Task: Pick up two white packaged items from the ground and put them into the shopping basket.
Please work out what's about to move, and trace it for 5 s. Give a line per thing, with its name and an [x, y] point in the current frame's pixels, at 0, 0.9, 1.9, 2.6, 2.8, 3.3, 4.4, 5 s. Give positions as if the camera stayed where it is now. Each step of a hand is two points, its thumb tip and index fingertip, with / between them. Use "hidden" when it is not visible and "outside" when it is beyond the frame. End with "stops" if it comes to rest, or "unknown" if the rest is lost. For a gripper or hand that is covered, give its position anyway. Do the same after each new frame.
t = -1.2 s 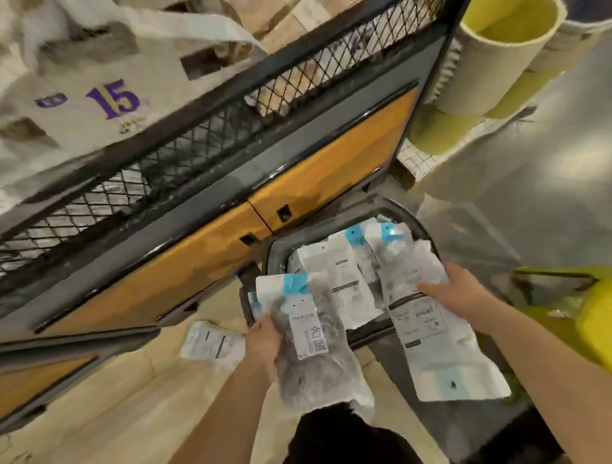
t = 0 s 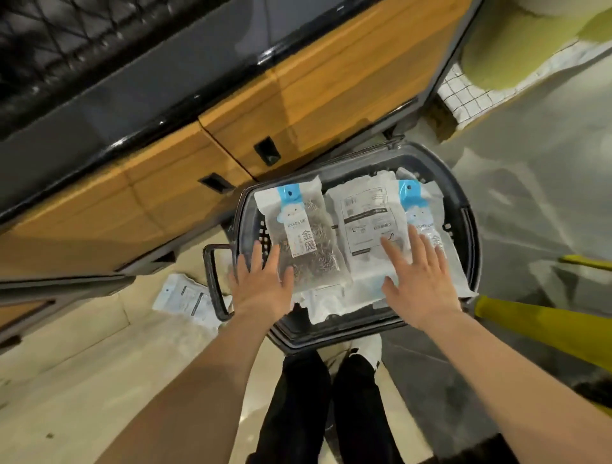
white packet with black print: [192, 302] [192, 302] [192, 300] outside outside outside [213, 435] [287, 269]
clear-front steel scourer packet with blue label: hidden [133, 328] [245, 276] outside outside hidden outside [387, 229]
left hand: [289, 264]/[275, 241] [95, 410]/[94, 401] [198, 306]/[201, 308] outside outside outside outside/[215, 442] [286, 286]/[279, 284]
right hand: [383, 272]/[386, 229] [140, 342]/[141, 319] [232, 289]/[257, 279] outside outside unknown

